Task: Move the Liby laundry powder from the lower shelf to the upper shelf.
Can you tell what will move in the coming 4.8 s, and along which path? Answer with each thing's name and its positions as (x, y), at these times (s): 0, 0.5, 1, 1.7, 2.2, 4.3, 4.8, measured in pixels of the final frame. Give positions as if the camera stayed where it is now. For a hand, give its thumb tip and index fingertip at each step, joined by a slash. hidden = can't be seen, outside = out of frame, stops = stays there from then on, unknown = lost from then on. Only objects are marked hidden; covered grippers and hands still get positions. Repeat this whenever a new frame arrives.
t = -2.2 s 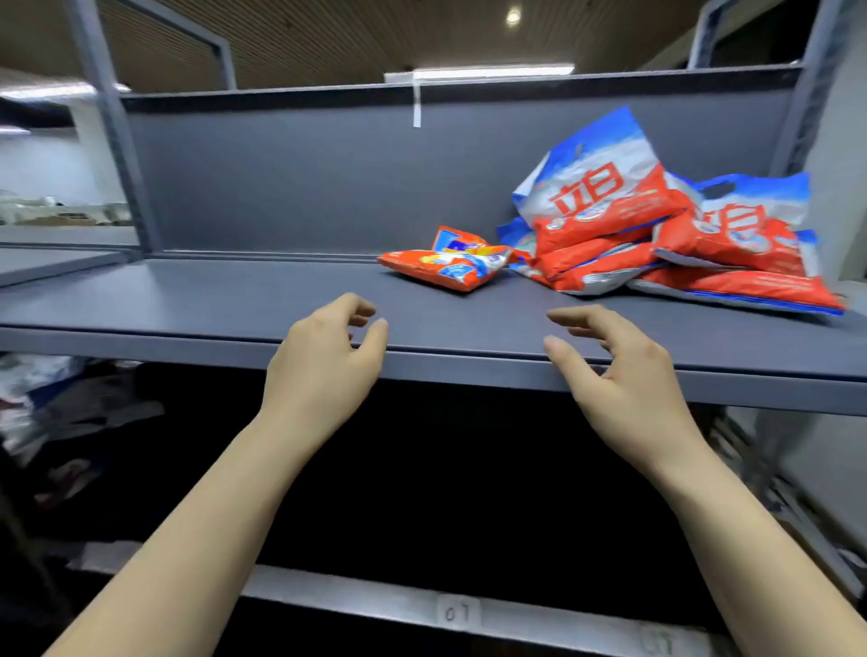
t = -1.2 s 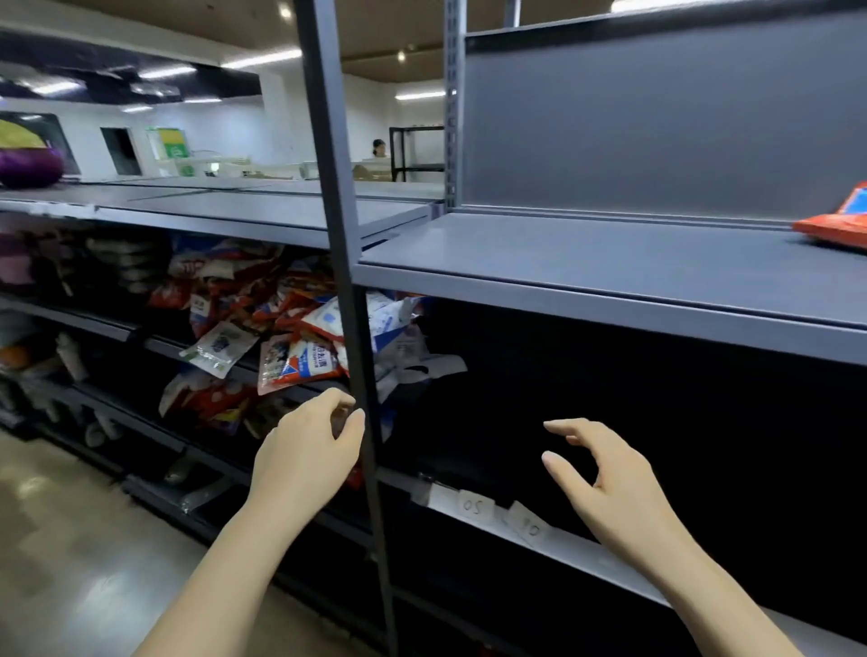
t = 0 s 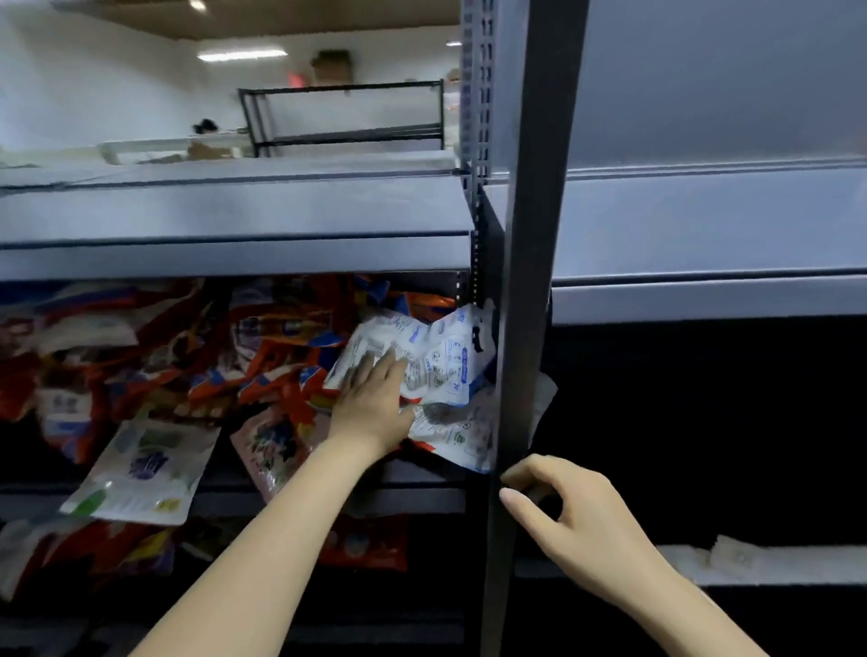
red, white and blue Liby powder bag: (413, 355) (407, 321) (334, 350) (287, 358) (272, 364) hidden hidden
red, white and blue Liby powder bag: (463, 428) (463, 428) (444, 399) (417, 396) (380, 440) hidden hidden
left hand: (406, 399)/(402, 349) (373, 355)/(380, 350) (287, 344)/(299, 347) (229, 351)/(242, 361) (214, 361)/(230, 384) unknown
right hand: (506, 494)/(503, 492) (422, 487)/(430, 473) (446, 507)/(439, 469) (430, 386)/(436, 376) (361, 359)/(380, 365) unknown

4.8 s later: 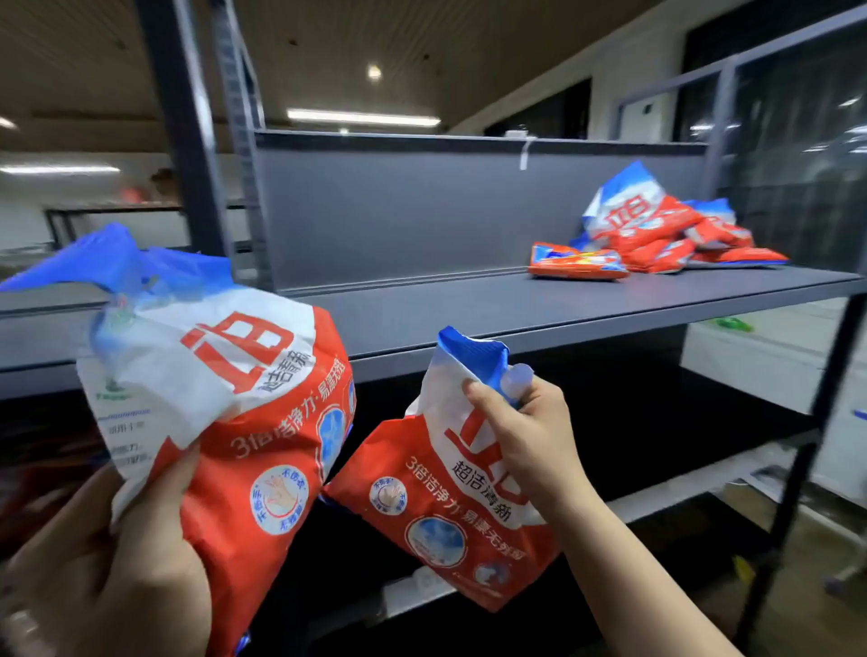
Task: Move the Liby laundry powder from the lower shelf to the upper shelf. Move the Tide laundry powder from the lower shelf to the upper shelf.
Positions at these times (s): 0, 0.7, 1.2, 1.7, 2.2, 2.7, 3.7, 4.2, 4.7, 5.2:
red, white and blue Liby powder bag: hidden (637, 193) (693, 185) (702, 236) (708, 247) (699, 259) (681, 261) stops
red, white and blue Liby powder bag: hidden (780, 329) (864, 259) (845, 202) (730, 177) (667, 217) stops

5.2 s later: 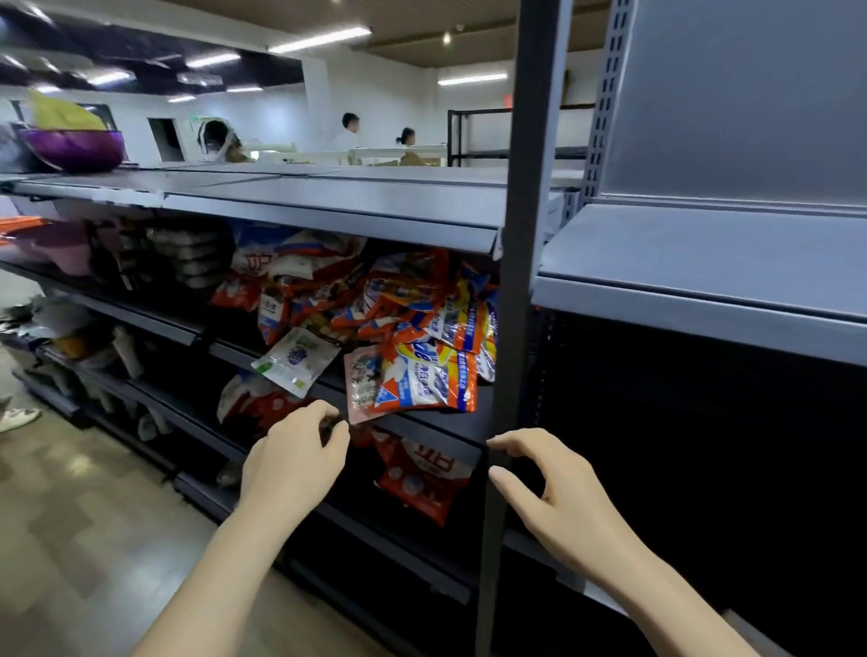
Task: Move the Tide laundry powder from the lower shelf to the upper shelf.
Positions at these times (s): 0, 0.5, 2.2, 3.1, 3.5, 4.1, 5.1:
orange Tide powder bag: (425, 377) (425, 377) (428, 359) hidden hidden hidden outside
orange Tide powder bag: hidden hidden (354, 283) hidden hidden hidden outside
left hand: (342, 412)/(341, 404) (322, 342)/(316, 330) (378, 271)/(385, 275) unknown
right hand: (489, 464)/(482, 439) (407, 406)/(414, 387) (459, 364)/(463, 361) unknown

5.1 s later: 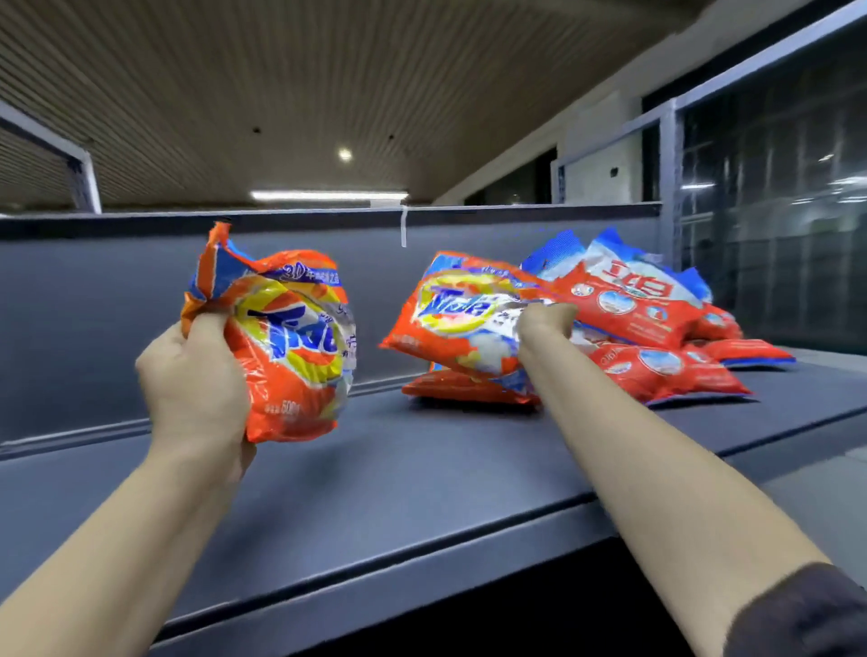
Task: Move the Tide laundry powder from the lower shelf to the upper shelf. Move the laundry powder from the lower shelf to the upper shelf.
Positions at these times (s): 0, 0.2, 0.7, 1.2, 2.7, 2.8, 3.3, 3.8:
orange Tide powder bag: (463, 314) (448, 356) (465, 356) (460, 357) hidden hidden hidden hidden
orange Tide powder bag: (278, 339) (316, 331) (386, 407) (380, 393) (320, 403) stops
left hand: (229, 300)/(248, 313) (279, 311)/(291, 303) (397, 381)/(376, 397) (390, 412)/(371, 396) unknown
right hand: (532, 309)/(544, 304) (496, 339)/(499, 341) (491, 367)/(485, 342) (480, 394)/(475, 358) unknown

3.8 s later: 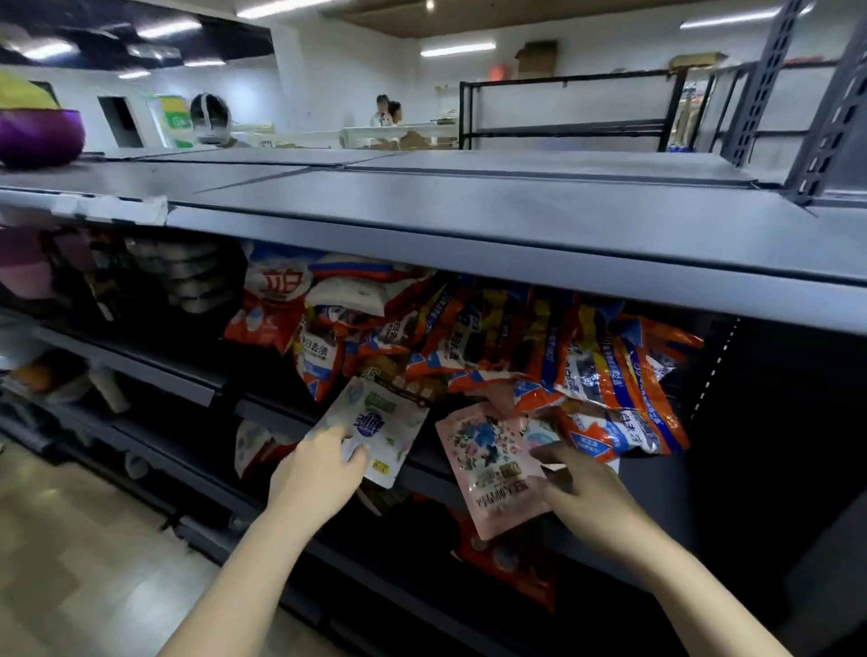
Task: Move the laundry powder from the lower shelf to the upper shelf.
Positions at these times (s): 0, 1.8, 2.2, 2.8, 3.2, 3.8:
orange Tide powder bag: hidden hidden hidden (466, 331) (493, 395) outside
red, white and blue Liby powder bag: (363, 268) (363, 268) (361, 279) (356, 297) (386, 326) (589, 476)

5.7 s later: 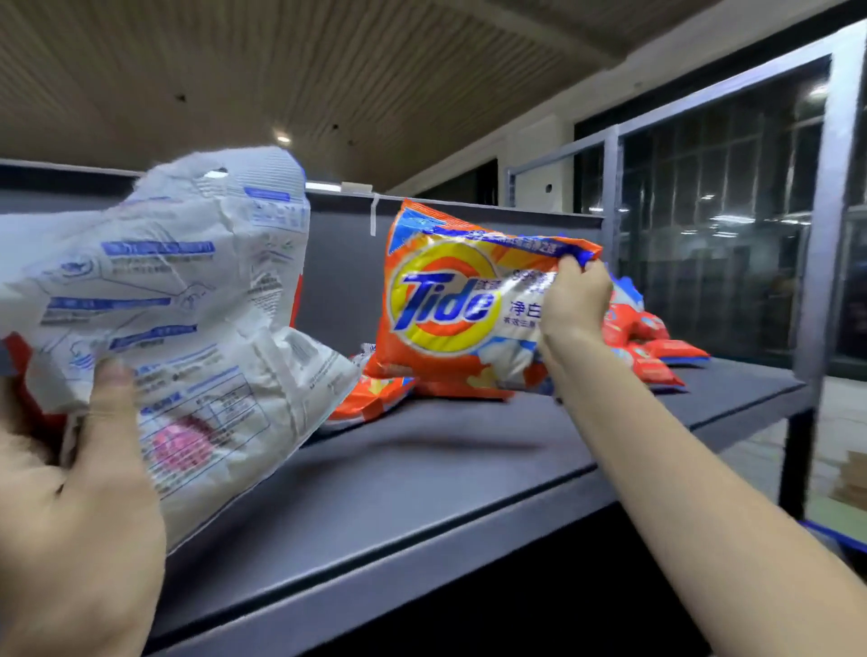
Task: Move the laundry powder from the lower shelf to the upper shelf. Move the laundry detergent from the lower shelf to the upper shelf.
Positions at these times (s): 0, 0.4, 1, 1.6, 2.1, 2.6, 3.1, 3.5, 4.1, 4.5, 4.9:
orange Tide powder bag: (474, 305) (456, 312) (437, 319) (437, 319) (437, 319) (437, 319) (437, 319) (437, 319) hidden hidden hidden
red, white and blue Liby powder bag: hidden hidden (518, 191) (593, 299) (586, 309) (578, 322) (578, 322) hidden hidden hidden hidden

